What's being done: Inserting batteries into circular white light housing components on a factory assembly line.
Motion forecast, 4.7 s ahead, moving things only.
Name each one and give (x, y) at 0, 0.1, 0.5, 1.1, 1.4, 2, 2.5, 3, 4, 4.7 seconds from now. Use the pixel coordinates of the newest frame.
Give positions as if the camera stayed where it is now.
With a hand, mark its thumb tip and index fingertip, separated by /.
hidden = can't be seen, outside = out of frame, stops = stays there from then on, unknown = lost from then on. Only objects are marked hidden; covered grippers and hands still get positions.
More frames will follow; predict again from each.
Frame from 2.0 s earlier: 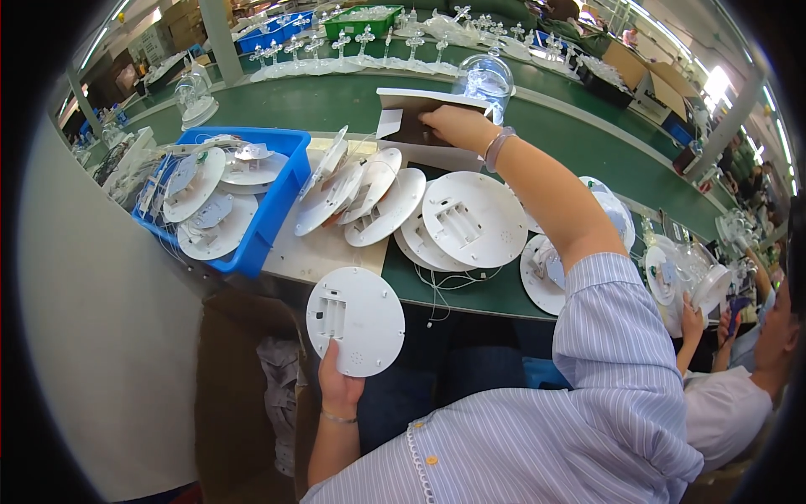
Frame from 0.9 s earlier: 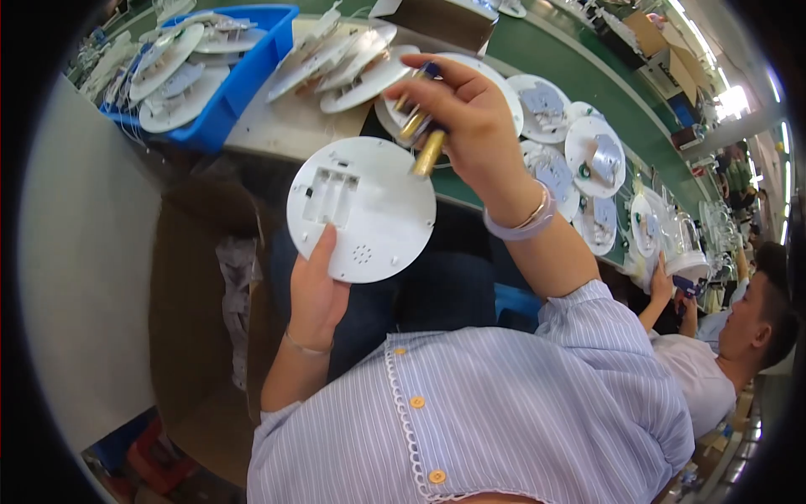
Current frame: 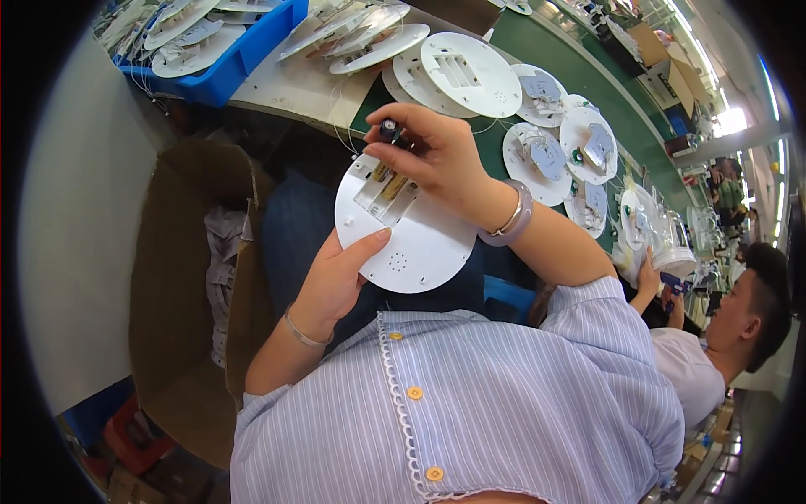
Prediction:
round white light housing: (405, 223) (401, 220) (404, 214) (402, 211) (395, 203) (394, 214) (385, 199) (386, 196) (393, 217) (370, 239)
bunch of gold and blue batteries: (394, 166) (377, 174) (391, 160) (393, 156) (400, 153) (378, 163) (359, 171) (368, 171) (373, 190) (357, 213)
left hand: (382, 234)/(384, 205) (377, 230)/(380, 202) (372, 225)/(377, 199) (372, 224)/(377, 197) (365, 219)/(370, 192) (377, 216)/(374, 187) (365, 212)/(367, 185) (367, 216)/(366, 188) (359, 223)/(364, 202) (352, 230)/(343, 208)
right hand: (375, 151)/(373, 122) (371, 164)/(368, 136) (388, 149)/(380, 133) (397, 135)/(383, 116) (421, 128)/(409, 130) (379, 189)/(348, 170) (397, 187)/(381, 159) (418, 194)/(411, 172) (423, 177)/(420, 160) (404, 224)/(408, 214)

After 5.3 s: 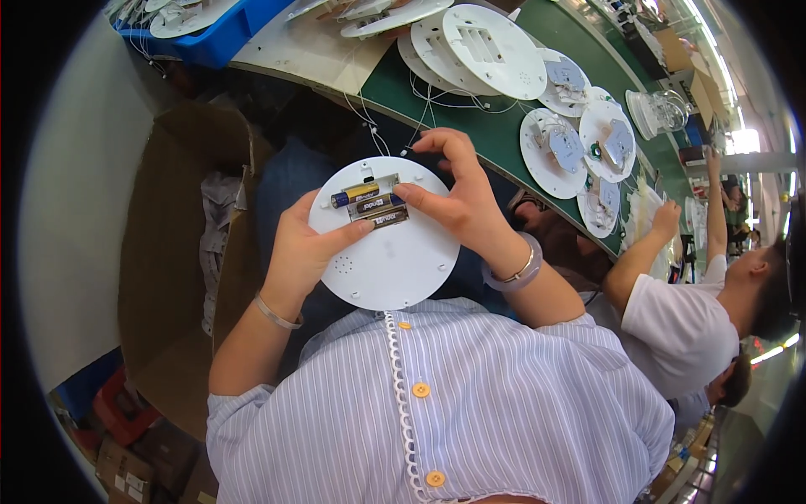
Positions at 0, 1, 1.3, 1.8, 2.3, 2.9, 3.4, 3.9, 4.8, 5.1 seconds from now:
round white light housing: (384, 233) (381, 248) (381, 259) (383, 260) (390, 270) (382, 247) (374, 242) (345, 192) (174, 382) (157, 394)
bunch of gold and blue batteries: (374, 204) (374, 223) (377, 239) (383, 239) (384, 235) (376, 224) (363, 223) (307, 171) hidden hidden
left hand: (367, 225)/(358, 197) (373, 241)/(365, 214) (374, 255)/(365, 229) (375, 259)/(369, 231) (391, 262)/(382, 230) (343, 211)/(351, 206) (337, 211)/(341, 202) (272, 172)/(295, 155) (119, 461)/(64, 364) (111, 456)/(58, 358)
right hand: (410, 184)/(418, 154) (390, 225)/(387, 193) (392, 239)/(389, 213) (395, 239)/(400, 209) (384, 242)/(382, 220) (413, 214)/(410, 201) (419, 212)/(402, 197) (404, 219)/(387, 223) (341, 278)/(282, 229) (290, 312)/(239, 268)

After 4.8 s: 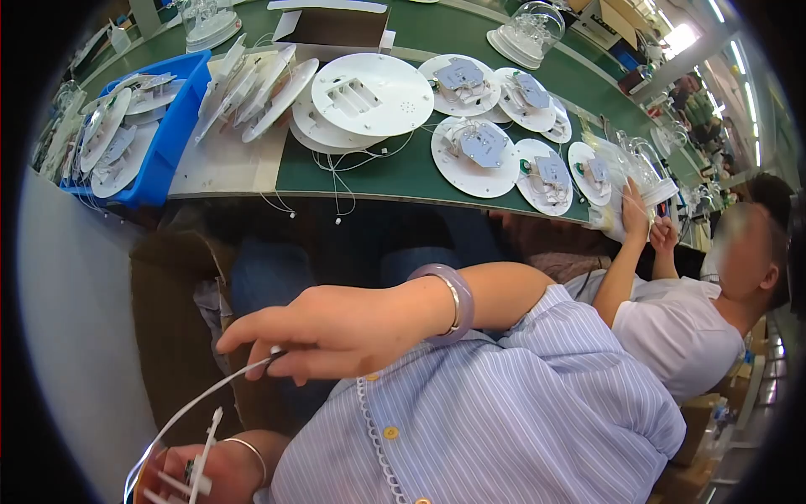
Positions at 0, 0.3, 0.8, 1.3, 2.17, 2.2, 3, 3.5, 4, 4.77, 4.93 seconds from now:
round white light housing: (199, 469) (192, 480) (206, 489) (190, 353) (544, 88) (544, 89) (532, 119) stops
round white light housing: (373, 94) (373, 94) (373, 94) (373, 94) (373, 94) (373, 94) (368, 84) (384, 64) (282, 248) stops
left hand: outside/(121, 475) outside/(115, 471) outside/(108, 464) (151, 408)/(148, 331) (306, 267)/(289, 226) (304, 264)/(287, 225) (305, 254)/(307, 232) (246, 229)/(305, 209) (254, 268)/(267, 246) (259, 274)/(264, 250) (260, 274)/(264, 249)
right hand: (281, 368)/(229, 345) (250, 404)/(210, 382) (243, 406)/(212, 390) (289, 368)/(215, 290) (557, 112)/(553, 90) (555, 117)/(548, 94) (426, 103)/(402, 82) (458, 105)/(433, 78) (316, 56)/(310, 52) (299, 51)/(312, 51) (300, 52)/(313, 54)

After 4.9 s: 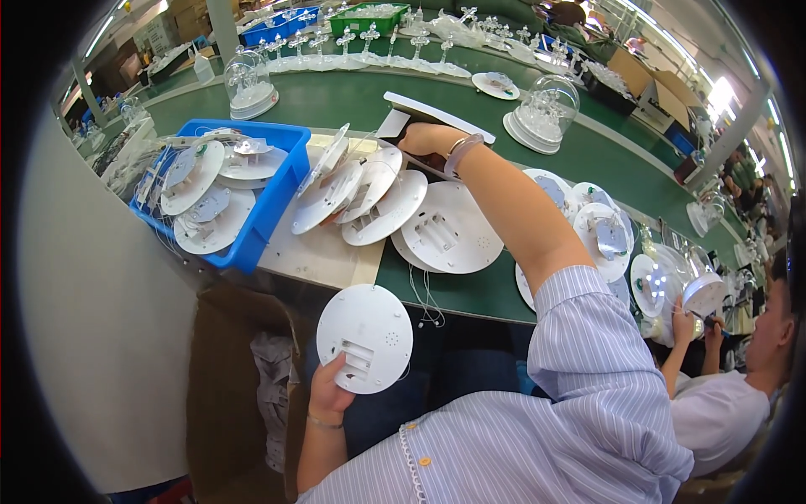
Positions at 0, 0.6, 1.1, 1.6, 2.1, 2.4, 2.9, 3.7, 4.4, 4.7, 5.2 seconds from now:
round white light housing: (364, 339) (366, 338) (366, 338) (366, 331) (389, 321) (394, 327) (381, 332) (374, 347) (382, 346) (374, 347) (380, 356)
bunch of gold and blue batteries: hidden hidden hidden hidden (437, 259) (423, 332) (400, 343) (388, 362) (395, 360) (402, 358) (400, 380)
left hand: (344, 356)/(349, 332) (344, 355)/(350, 332) (346, 355)/(350, 331) (347, 353)/(348, 328) (355, 337)/(363, 313) (348, 350)/(376, 321) (362, 357)/(372, 330) (354, 366)/(355, 344) (361, 366)/(359, 340) (369, 368)/(353, 343) (351, 370)/(348, 345)
right hand: (399, 147)/(409, 148) (399, 149)/(418, 161) (405, 147)/(402, 139) (404, 145)/(416, 148) (424, 275)/(418, 262) (430, 343)/(421, 328) (437, 342)/(409, 328) (416, 362)/(403, 355) (413, 364)/(407, 356) (428, 355)/(419, 342) (437, 392)/(401, 378)

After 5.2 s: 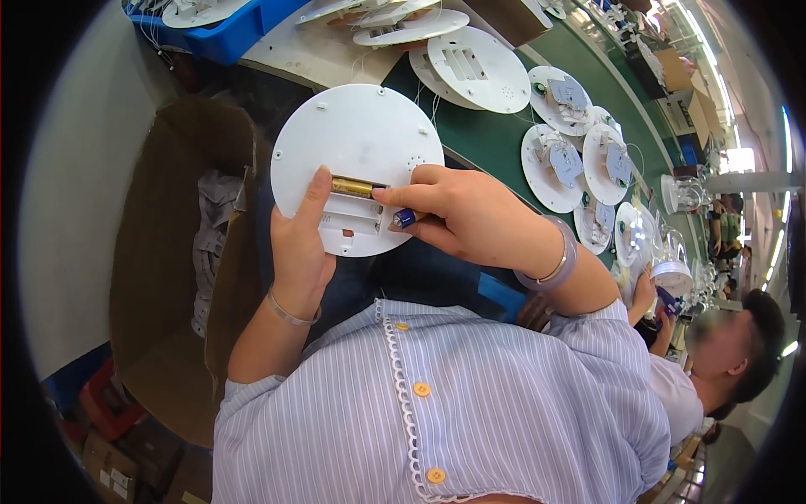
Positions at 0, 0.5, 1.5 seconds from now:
round white light housing: (358, 170) (350, 142) (372, 162)
bunch of gold and blue batteries: (378, 202) (382, 165) (378, 182)
left hand: (320, 173)/(323, 149) (306, 148)/(319, 127) (352, 168)/(358, 149)
right hand: (417, 230)/(381, 198) (395, 188)/(404, 173) (386, 197)/(386, 173)

